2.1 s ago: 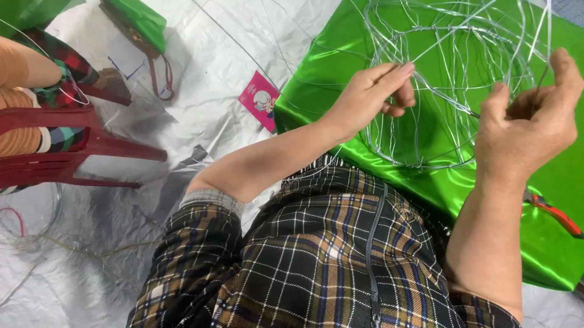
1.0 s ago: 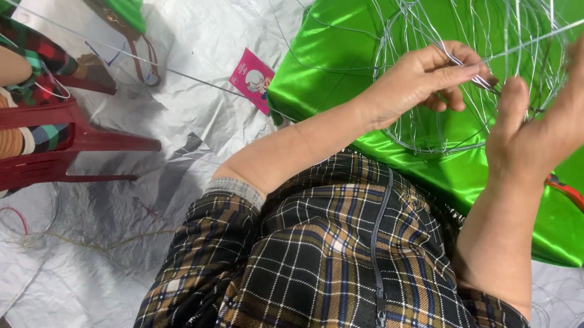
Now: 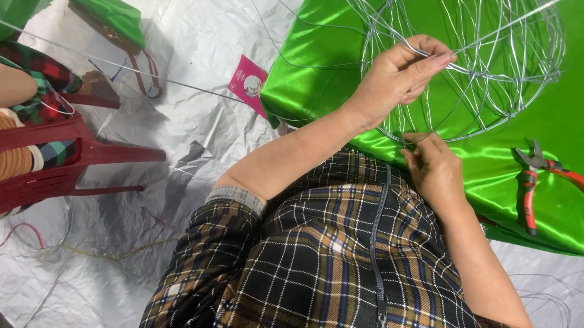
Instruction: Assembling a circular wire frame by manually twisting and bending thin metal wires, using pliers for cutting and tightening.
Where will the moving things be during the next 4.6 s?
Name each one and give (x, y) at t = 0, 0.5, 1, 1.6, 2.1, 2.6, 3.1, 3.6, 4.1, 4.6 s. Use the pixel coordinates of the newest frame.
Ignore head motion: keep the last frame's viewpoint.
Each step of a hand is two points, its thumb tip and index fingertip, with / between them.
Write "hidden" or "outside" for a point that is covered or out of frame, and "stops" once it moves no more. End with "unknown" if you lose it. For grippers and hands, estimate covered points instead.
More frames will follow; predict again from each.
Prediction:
circular silver wire frame: (464, 55) (460, 57) (464, 58) (461, 57) (463, 58) (462, 52) (455, 52) (454, 54) (463, 57) (452, 58)
left hand: (440, 62)/(448, 63) (433, 63)/(446, 60) (422, 59)/(438, 55) (427, 72)/(449, 62) (418, 73)/(441, 62) (415, 65)/(438, 51) (418, 74)/(442, 63) (424, 76)/(454, 62) (417, 76)/(445, 55) (441, 86)/(463, 52)
right hand: (403, 153)/(405, 137) (400, 149)/(403, 135) (399, 149)/(403, 134) (397, 147)/(402, 135) (399, 147)/(402, 136) (395, 153)/(403, 135) (441, 96)/(479, 56) (466, 66)/(478, 42) (526, 100)/(534, 81) (490, 40)/(509, 48)

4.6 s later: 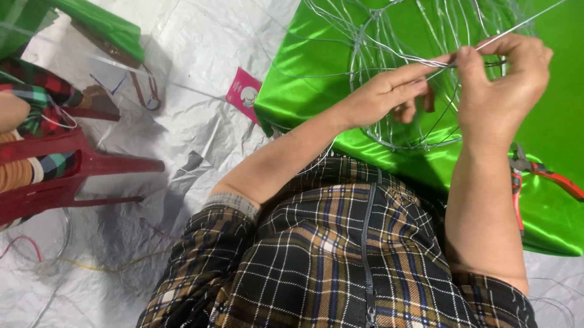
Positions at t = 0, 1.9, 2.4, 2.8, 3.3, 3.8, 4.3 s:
circular silver wire frame: (433, 62) (423, 73) (418, 70) (417, 68) (412, 70) stops
red-handled pliers: (527, 172) hidden hidden hidden (369, 164) (373, 156) (374, 156)
left hand: (425, 89)/(444, 57) (348, 102)/(352, 105) (347, 98)/(350, 101) (345, 99)/(348, 103) (362, 102)/(366, 100) (370, 106)/(371, 103) (369, 106)/(370, 103)

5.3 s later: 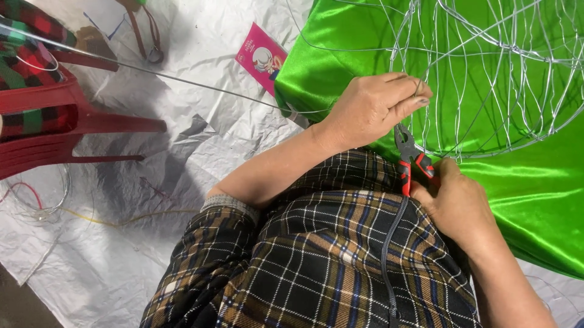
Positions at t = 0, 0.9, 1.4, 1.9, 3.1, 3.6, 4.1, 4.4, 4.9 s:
circular silver wire frame: (491, 69) (480, 83) (460, 80) (471, 72) (493, 53) (498, 54) (502, 51) stops
red-handled pliers: (412, 160) (406, 167) (401, 170) (418, 158) (410, 144) (419, 140) (408, 141) stops
left hand: (422, 103)/(423, 98) (407, 117)/(411, 111) (405, 107)/(408, 101) (415, 95)/(415, 90) (397, 86)/(403, 89) (398, 85)/(401, 85) (405, 81)/(408, 80) (401, 82)/(406, 84) (396, 84)/(402, 88)
right hand: (408, 185)/(433, 181) (412, 180)/(413, 188) (403, 181)/(399, 185) (414, 172)/(426, 187) (412, 169)/(412, 165) (411, 158)/(416, 163) (407, 159)/(410, 163) (409, 159)/(411, 163) (416, 158)/(410, 155)

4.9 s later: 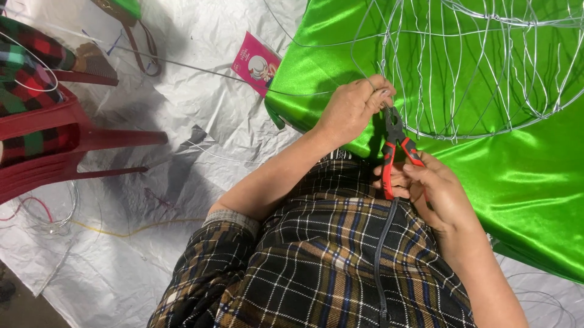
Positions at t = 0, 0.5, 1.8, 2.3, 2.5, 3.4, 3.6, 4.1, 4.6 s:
left hand: (382, 92)/(388, 95) (380, 92)/(384, 93) (379, 95)/(383, 96) (378, 93)/(382, 96) (379, 95)/(382, 95) (379, 102)/(383, 101) (383, 99)/(385, 100) (384, 103)/(389, 100) (381, 104)/(387, 99)
right hand: (406, 163)/(400, 159) (413, 178)/(405, 162) (405, 176)/(402, 164) (397, 180)/(395, 166) (394, 177)/(394, 165) (409, 165)/(404, 158) (411, 165)/(407, 157) (418, 157)/(411, 153) (414, 154)/(407, 155)

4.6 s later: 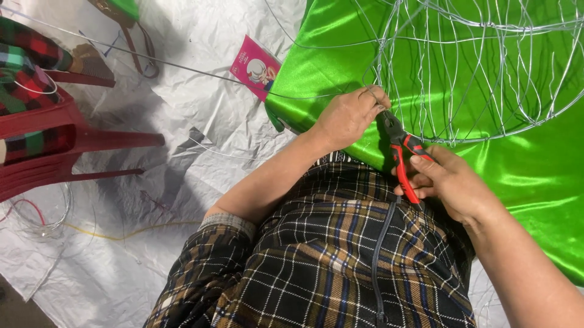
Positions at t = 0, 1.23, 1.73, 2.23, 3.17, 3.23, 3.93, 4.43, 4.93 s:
red-handled pliers: (404, 147) (413, 170) (492, 189) (565, 206) (577, 211) stops
left hand: (380, 108)/(385, 103) (377, 102)/(381, 98) (381, 104)/(384, 100) (370, 100)/(376, 101) (375, 107)/(376, 107) (375, 108)/(375, 108) (390, 135)/(393, 131) (390, 136)/(389, 139) (387, 148)/(383, 146)
right hand: (412, 158)/(405, 159) (419, 188)/(407, 181) unknown

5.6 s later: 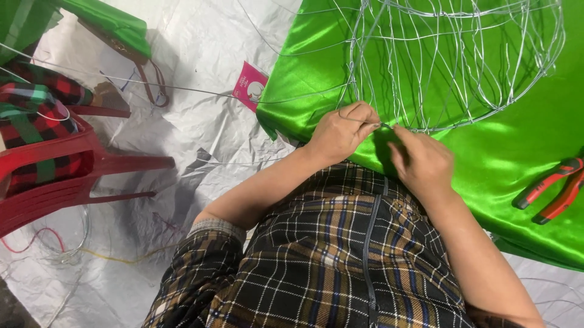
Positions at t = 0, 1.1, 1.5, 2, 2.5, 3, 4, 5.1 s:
circular silver wire frame: (454, 53) (445, 52) (438, 63) (437, 70) (435, 67) (432, 68) (434, 62) (426, 67)
red-handled pliers: (563, 179) (533, 185) (393, 170) (398, 169) (400, 164) (399, 158) (394, 157) (395, 155)
left hand: (375, 124)/(372, 123) (389, 120)/(383, 119) (390, 125)/(385, 119) (391, 125)/(387, 120) (385, 121)/(383, 121) (383, 124)/(382, 122) (371, 127)/(374, 125) (373, 133)/(372, 129)
right hand: (397, 140)/(401, 128) (513, 194)/(514, 188) (406, 185)/(395, 173) (396, 200)/(393, 179) (408, 177)/(405, 166) (403, 173)/(399, 174) (398, 177)/(399, 182) (403, 171)/(376, 174)

